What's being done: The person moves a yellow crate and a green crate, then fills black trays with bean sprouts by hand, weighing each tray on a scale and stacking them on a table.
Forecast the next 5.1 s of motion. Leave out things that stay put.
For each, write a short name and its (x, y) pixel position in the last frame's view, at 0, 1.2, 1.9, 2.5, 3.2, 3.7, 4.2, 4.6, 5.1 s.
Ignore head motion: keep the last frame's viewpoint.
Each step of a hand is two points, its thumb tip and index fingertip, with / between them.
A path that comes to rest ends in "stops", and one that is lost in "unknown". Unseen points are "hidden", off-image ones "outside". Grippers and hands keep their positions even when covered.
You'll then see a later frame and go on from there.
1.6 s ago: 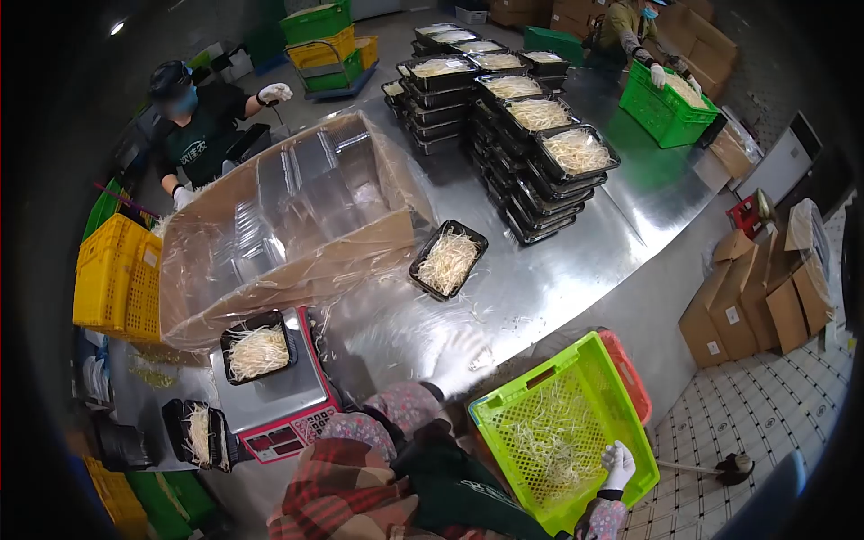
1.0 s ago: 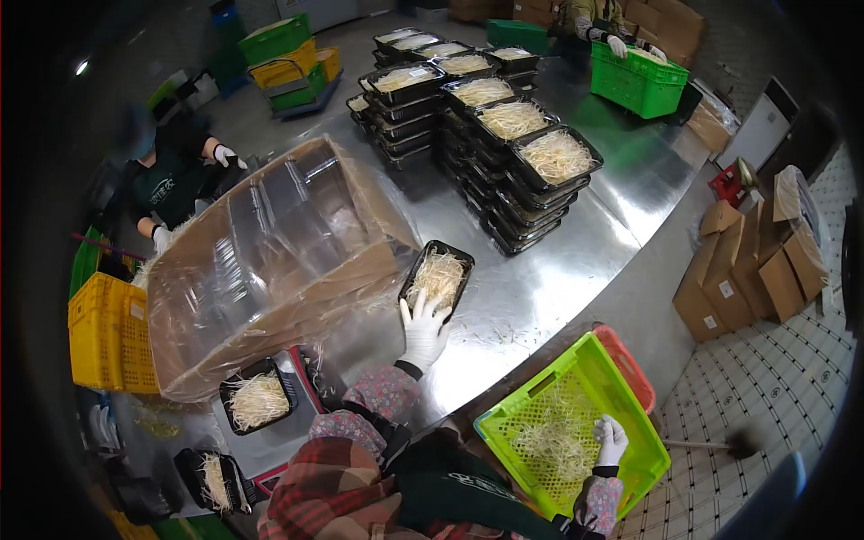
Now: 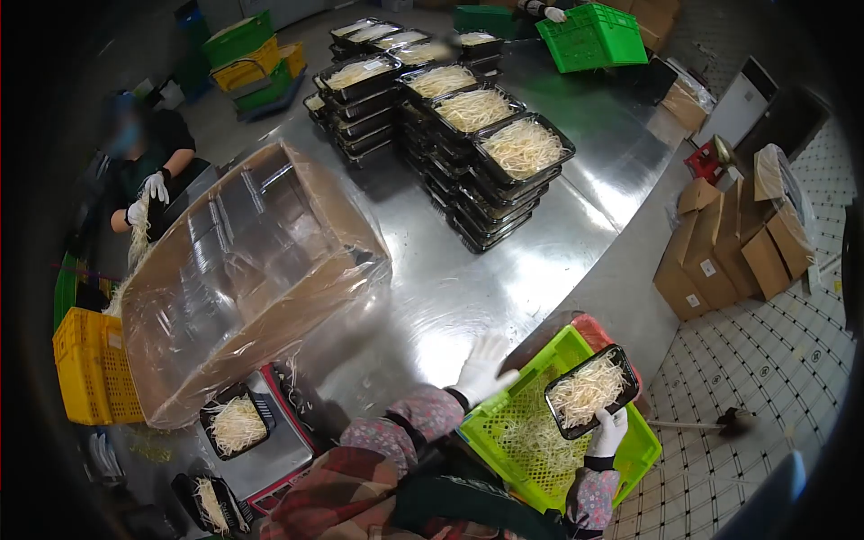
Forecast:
black tray of bean sprouts: (590, 391) (400, 289) stops
left hand: (510, 378)/(504, 345) (480, 423)/(483, 418) (575, 511)/(575, 508) outside outside outside outside outside (506, 392)/(494, 369)
right hand: (600, 411)/(607, 405) (459, 343)/(461, 333) (645, 462)/(643, 454) (637, 524)/(637, 519) (643, 508)/(646, 503) (615, 512)/(617, 508) (586, 494)/(587, 490) (603, 495)/(611, 490) (590, 509)/(587, 510)

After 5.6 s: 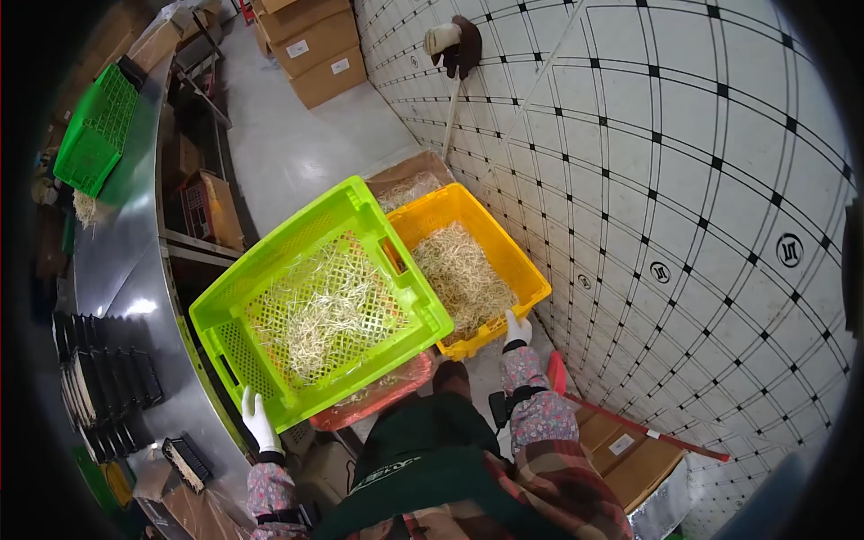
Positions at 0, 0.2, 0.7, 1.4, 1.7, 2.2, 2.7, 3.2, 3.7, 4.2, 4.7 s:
yellow plastic crate: (463, 270) (461, 265) (472, 264) (490, 290) (488, 304) (490, 295) (493, 290) (482, 287) stops
left hand: (258, 396)/(250, 387) (305, 396)/(302, 387) (362, 400)/(362, 390) (459, 380)/(463, 370) (502, 334)/(500, 324) (486, 334)/(474, 327) (482, 316)/(474, 317) (480, 308)/(472, 310) (478, 309)/(466, 316) (499, 329)/(478, 341) (485, 305)/(484, 321)
right hand: (503, 310)/(515, 315) (502, 314)/(506, 324) (504, 288)/(516, 290) (531, 341)/(539, 339) (538, 370)/(544, 359) (532, 354)/(540, 346) (544, 332)/(549, 327) (531, 258)/(535, 261) (512, 293)/(521, 285) (520, 310)/(533, 299) (486, 296)/(496, 295)

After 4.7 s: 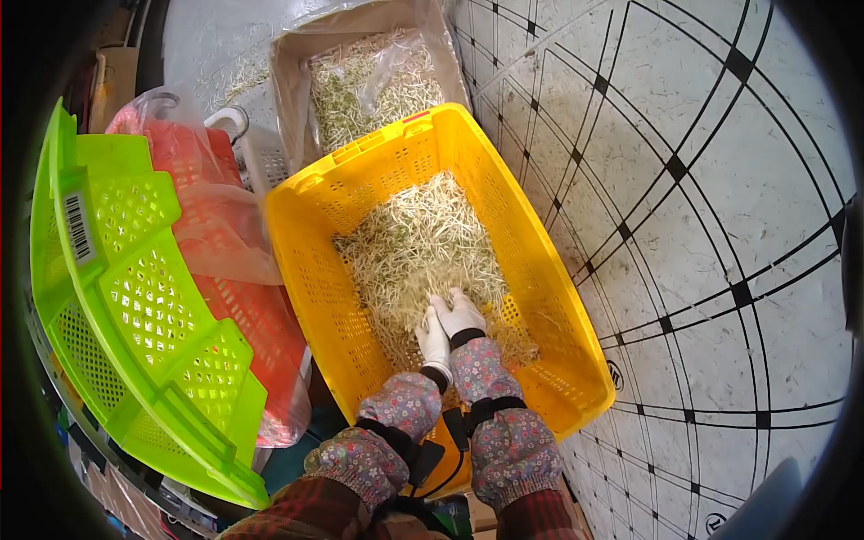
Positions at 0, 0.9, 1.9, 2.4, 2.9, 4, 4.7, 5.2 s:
large bunch of bean sprouts: (429, 277) (424, 265) (434, 272) (555, 376) hidden (77, 418) hidden (73, 379)
left hand: (430, 306)/(426, 317) (396, 263)/(367, 279) (402, 293)/(444, 287) (439, 462)/(494, 391) unknown
right hand: (435, 298)/(457, 290) (441, 246)/(471, 225) (453, 273)/(478, 248) (614, 489)/(672, 365) unknown

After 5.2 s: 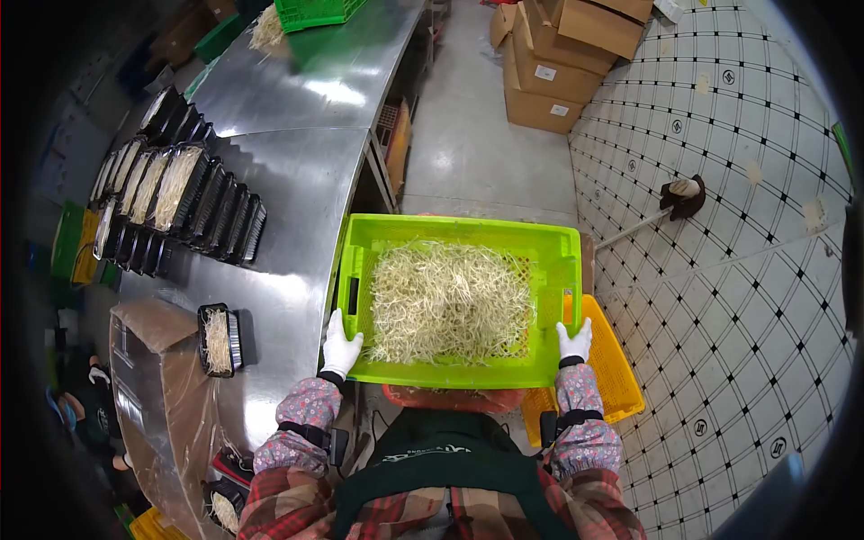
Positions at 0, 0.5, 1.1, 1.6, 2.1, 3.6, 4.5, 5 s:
lime green plastic crate: (456, 301) (522, 305) (490, 309) (502, 311) (505, 309) (562, 311) (534, 316) (538, 303)
large bunch of bean sprouts: (445, 302) (516, 312) (517, 318) (515, 321) (509, 331) (561, 317) (541, 331) (552, 309)
left hand: (359, 332)/(344, 312) (413, 316)/(403, 316) (371, 302)/(373, 317) (372, 305)/(383, 323) (383, 293)/(393, 310) (405, 324)/(420, 334) (442, 290)/(435, 286) (394, 293)/(411, 303)
right hand: (558, 327)/(585, 318) (629, 349)/(632, 354) (611, 363)/(616, 366) (621, 365)/(631, 368) (626, 355)/(640, 349) (692, 356)/(671, 363) (647, 347)/(641, 358) (660, 361)/(647, 373)

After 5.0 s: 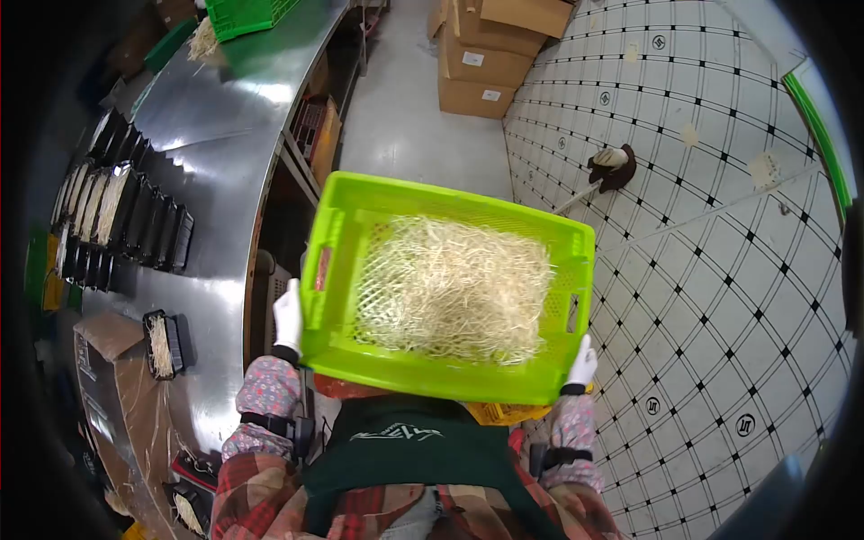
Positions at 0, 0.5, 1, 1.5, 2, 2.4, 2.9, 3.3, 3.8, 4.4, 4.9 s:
lime green plastic crate: (448, 286) (446, 283) (451, 300) (453, 309) (440, 301) (410, 303) (391, 325) stops
large bunch of bean sprouts: (455, 290) (444, 280) (443, 322) (457, 318) (443, 297) (413, 317) (397, 324) (394, 321) stops
left hand: (294, 285)/(312, 294) (281, 287)/(306, 297) (337, 272)/(333, 266) (308, 316)/(319, 325) (281, 316)/(307, 322) (281, 277)/(294, 283) (275, 344)/(273, 343) (313, 352)/(296, 329) (358, 297)/(385, 282) (364, 295)/(388, 283) (339, 316)/(334, 299)
right hand: (589, 339)/(577, 353) (601, 354)/(582, 353) (590, 332)/(581, 346) (590, 336)/(576, 346) (597, 345)/(581, 347) (559, 327)/(554, 338) (521, 340)/(511, 351) (480, 337)/(493, 324) (405, 341)/(423, 312) (392, 340)/(408, 306) (399, 332)/(403, 309)

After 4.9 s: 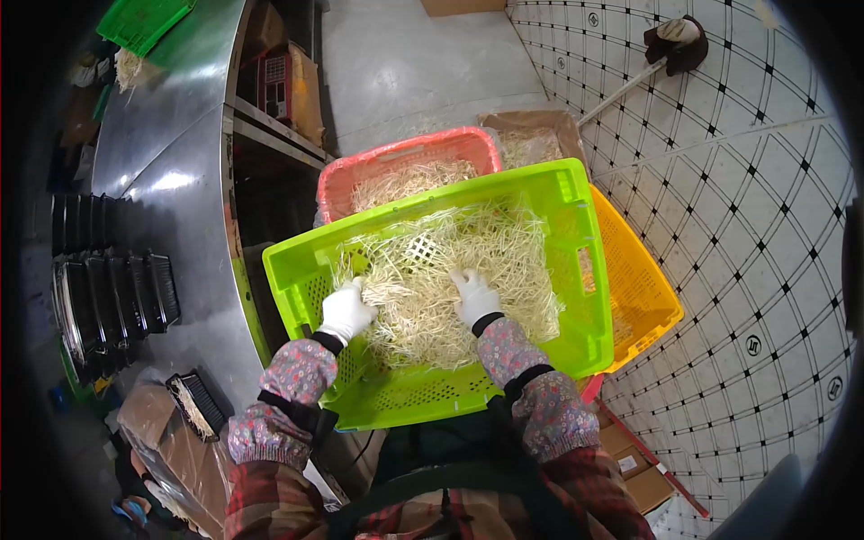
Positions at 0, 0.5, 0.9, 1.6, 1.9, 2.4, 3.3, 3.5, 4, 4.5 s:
large bunch of bean sprouts: (443, 288) (446, 290) (454, 284) (452, 287) (448, 287) (439, 287) (424, 302) (424, 302) (424, 302) hidden
handful of bean sprouts: hidden hidden hidden hidden hidden hidden (458, 305) (459, 304) (341, 390) (267, 490)
left hand: (375, 309)/(362, 286) (441, 333)/(428, 333) (435, 340)/(456, 301) (421, 340)/(429, 316) (425, 344)/(449, 324) (409, 346)/(393, 322) (364, 456)/(352, 437) (365, 494)/(351, 477) outside outside
right hand: (458, 302)/(456, 272) (481, 315)/(485, 278) (480, 340)/(510, 294) (509, 326)/(505, 307) (481, 319)/(482, 287) (428, 341)/(448, 286) (462, 331)/(455, 293) (465, 333)/(459, 289) (375, 410)/(331, 375) (275, 486)/(237, 483)

